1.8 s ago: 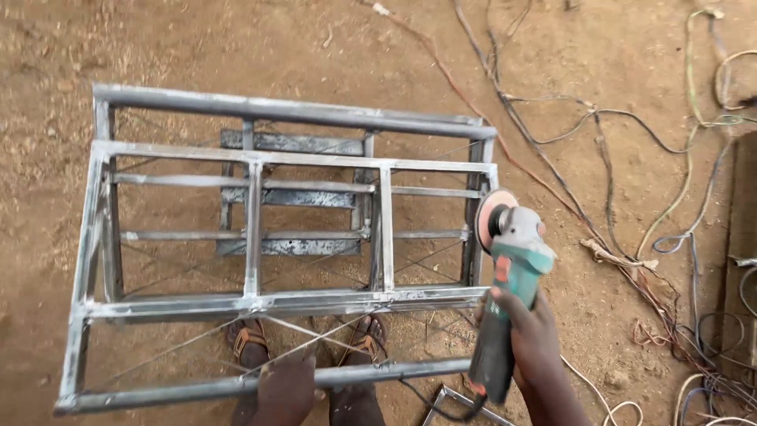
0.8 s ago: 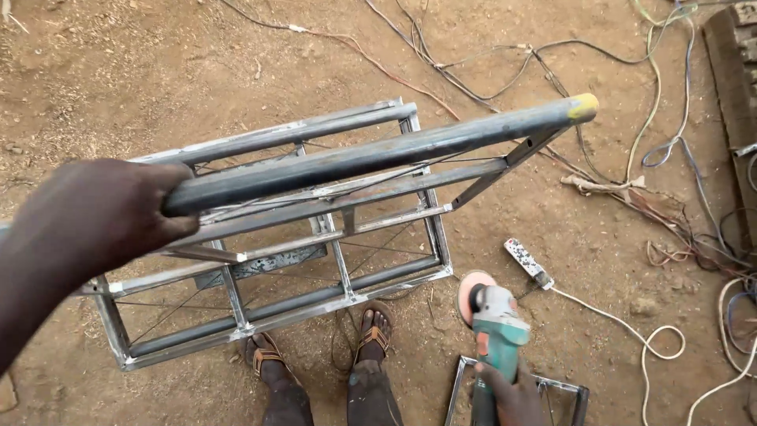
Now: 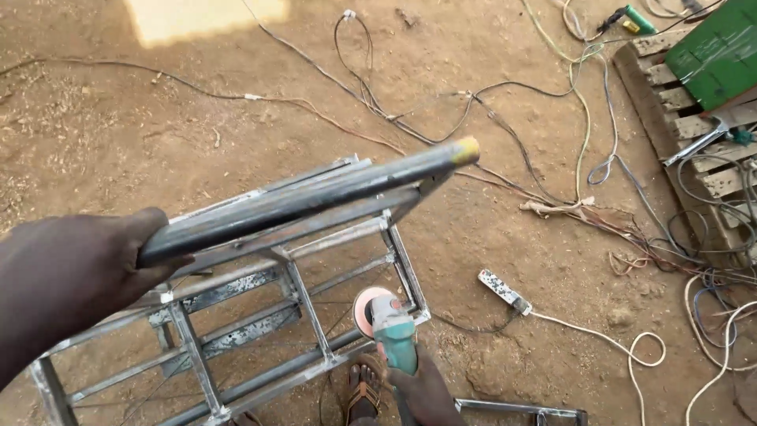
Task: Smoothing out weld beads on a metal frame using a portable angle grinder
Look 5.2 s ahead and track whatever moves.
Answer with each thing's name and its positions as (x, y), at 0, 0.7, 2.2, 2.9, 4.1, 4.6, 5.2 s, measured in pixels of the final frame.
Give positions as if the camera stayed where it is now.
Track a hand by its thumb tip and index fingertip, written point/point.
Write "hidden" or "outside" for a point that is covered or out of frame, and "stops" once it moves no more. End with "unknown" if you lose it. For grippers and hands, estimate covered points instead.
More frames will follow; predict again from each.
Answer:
teal angle grinder: (399, 343) (380, 288) (356, 273) (333, 280) (349, 292) (366, 280) (341, 290)
welded metal frame with yellow-tipped pipe: (237, 270) (243, 268) (230, 249) (212, 264) (222, 263) (206, 263) (199, 263)
left hand: (188, 264)/(139, 258) (187, 242)/(132, 241) (195, 249)/(142, 238) (200, 239)/(152, 229) (201, 254)/(145, 241) (204, 246)/(153, 229) (199, 233)/(146, 222)
right hand: (387, 374)/(391, 356) (366, 301)/(382, 294) (342, 283)/(356, 280) (322, 296)/(343, 286) (333, 303)/(351, 295) (351, 291)/(369, 286) (332, 307)/(350, 297)

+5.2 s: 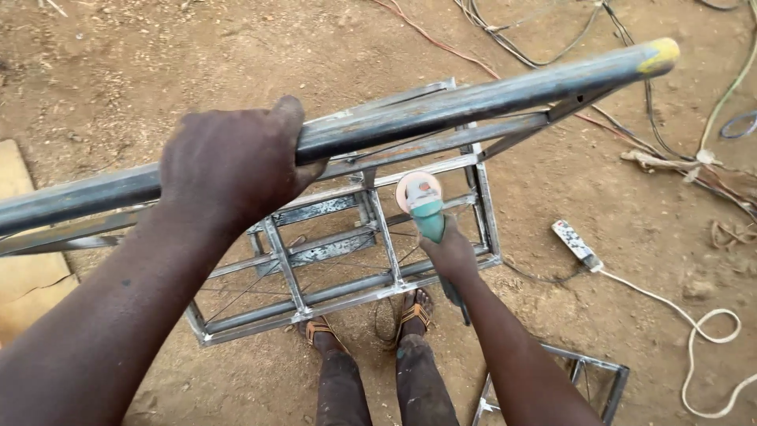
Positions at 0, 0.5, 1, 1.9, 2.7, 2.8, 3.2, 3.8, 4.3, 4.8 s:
teal angle grinder: (429, 224) (448, 216) (367, 249) (343, 261) (288, 244) (277, 245) (279, 248) (277, 232) (274, 240) (286, 241)
welded metal frame with yellow-tipped pipe: (325, 193) (318, 196) (306, 202) (191, 239) (172, 258) (170, 260) (179, 255) (235, 235) (249, 224) (252, 225)
left hand: (326, 163)/(278, 145) (332, 168)/(288, 142) (306, 156)/(281, 149) (342, 166)/(311, 132) (80, 212)/(86, 203) (96, 210)/(89, 202) (111, 201)/(80, 192) (120, 195)/(67, 194) (118, 191)/(59, 196) (124, 188)/(52, 199)
right hand: (420, 239)/(437, 232) (433, 225)/(449, 224) (357, 267)/(375, 255) (328, 242)/(342, 235) (275, 257)/(297, 252) (266, 261)/(288, 248) (269, 262)/(289, 254) (265, 251)/(286, 237) (263, 260)/(283, 246) (273, 257)/(294, 246)

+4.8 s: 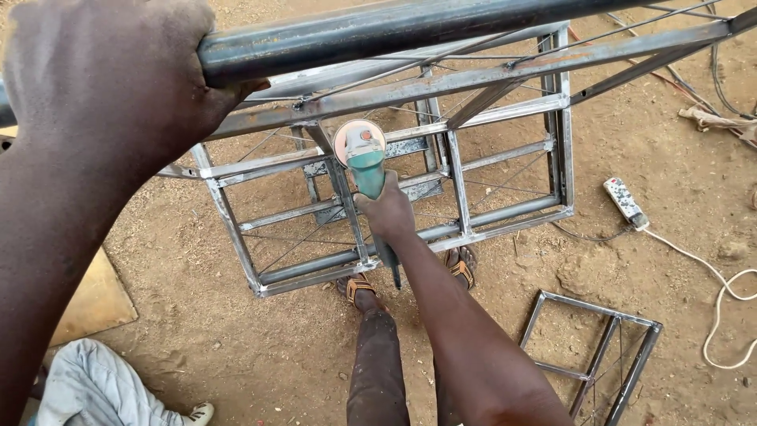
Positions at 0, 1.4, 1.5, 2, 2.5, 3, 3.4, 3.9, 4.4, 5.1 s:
teal angle grinder: (369, 180) (408, 177) (402, 189) (381, 200) (423, 181) (391, 246) (356, 241) (332, 199) (316, 189) (312, 192)
welded metal frame with yellow-tipped pipe: (399, 135) (351, 137) (348, 140) (370, 133) (367, 140) (379, 140) (349, 147) (329, 144) (286, 145) (279, 138)
left hand: (257, 75)/(174, 79) (237, 75)/(188, 58) (253, 74)/(196, 55) (248, 80)/(182, 74) (251, 79)/(191, 77) (330, 89)/(341, 86) (345, 134)/(278, 122) (227, 175)/(145, 158) (226, 148)/(122, 154) (211, 118)/(114, 131)
right hand: (355, 197)/(377, 186) (392, 190)/(418, 181) (389, 205)/(403, 199) (367, 211)/(383, 204) (403, 189)/(425, 185) (378, 259)/(393, 250) (341, 262)/(360, 234) (317, 213)/(337, 204) (297, 199)/(317, 187) (292, 203)/(316, 194)

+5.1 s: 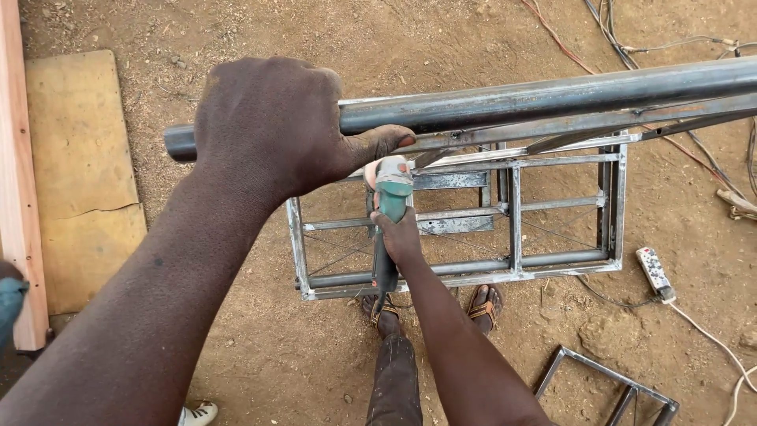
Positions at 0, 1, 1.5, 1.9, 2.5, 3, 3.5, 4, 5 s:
teal angle grinder: (390, 208) (376, 215) (337, 213) (337, 213) (337, 212) (335, 205) (333, 204) (332, 214) (324, 226)
welded metal frame with yellow-tipped pipe: (455, 157) (416, 158) (401, 165) (400, 172) (411, 169) (431, 153) (427, 147) (417, 156) (462, 146)
left hand: (410, 131)/(310, 126) (417, 114)/(322, 107) (415, 107)/(323, 107) (424, 112)/(345, 79) (421, 104)/(329, 95) (418, 92)/(317, 81) (416, 85)/(314, 84) (423, 87)/(329, 81) (388, 95)/(283, 109)
right hand: (372, 215)/(391, 211) (357, 222)/(380, 225) (323, 227)/(339, 220) (320, 217)/(331, 207) (316, 223)/(340, 214) (325, 223)/(344, 209) (323, 223)/(341, 210) (317, 230)/(338, 217) (316, 224)/(311, 221)

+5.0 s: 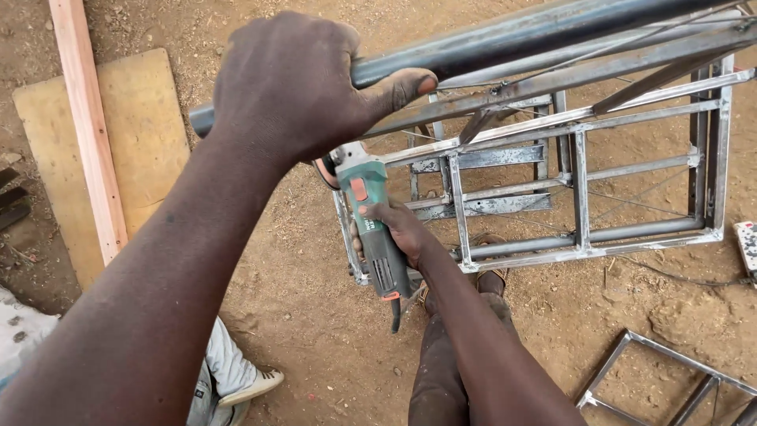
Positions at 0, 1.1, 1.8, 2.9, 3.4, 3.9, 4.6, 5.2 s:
teal angle grinder: (369, 213) (351, 284) (378, 272) (376, 235) (473, 230) (465, 239) (620, 225) (711, 206)
welded metal frame with yellow-tipped pipe: (518, 128) (536, 132) (454, 161) (431, 159) (473, 145) (484, 144) (526, 149) (573, 141)
left hand: (433, 76)/(323, 101) (433, 91)/(336, 116) (441, 70)/(364, 96) (451, 79)/(393, 89) (446, 88)/(398, 90) (440, 63)/(397, 90) (448, 85)/(352, 127) (421, 104)/(339, 138)
right hand: (361, 212)/(356, 207) (336, 296)/(340, 269) (368, 317)/(393, 257) (357, 263)/(381, 231) (444, 255)/(468, 231) (435, 259)/(461, 241) (591, 237)/(607, 217) (687, 222)/(699, 196)

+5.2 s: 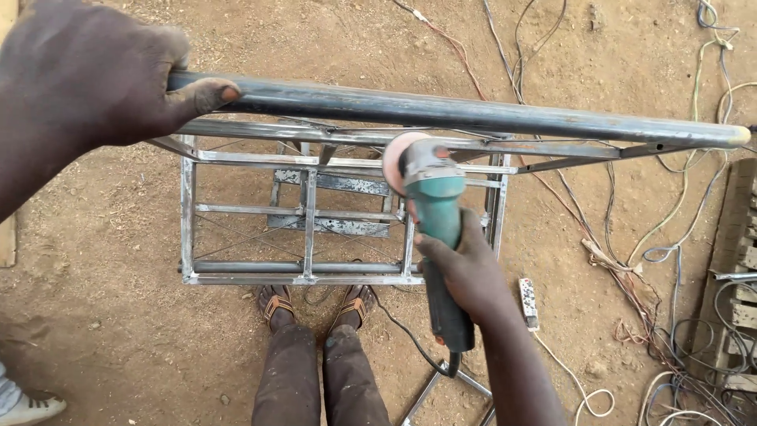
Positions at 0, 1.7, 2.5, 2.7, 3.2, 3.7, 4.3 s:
teal angle grinder: (439, 231) (518, 302) (571, 238) (570, 233) (572, 238) (558, 235) (497, 230)
welded metal frame with yellow-tipped pipe: (361, 163) (388, 168) (399, 158) (398, 157) (400, 159) (399, 157) (387, 157)
left hand: (229, 91)/(142, 97) (305, 174)/(304, 90) (417, 143)/(364, 107) (420, 142)/(366, 109) (425, 141)/(370, 107) (435, 122)/(380, 104) (437, 115)/(381, 99)
right hand: (420, 238)/(437, 224) (498, 304)/(507, 297) (562, 234)/(561, 230) (560, 229)/(561, 226) (555, 234)/(562, 233) (537, 229)/(547, 226) (481, 232)/(490, 220)

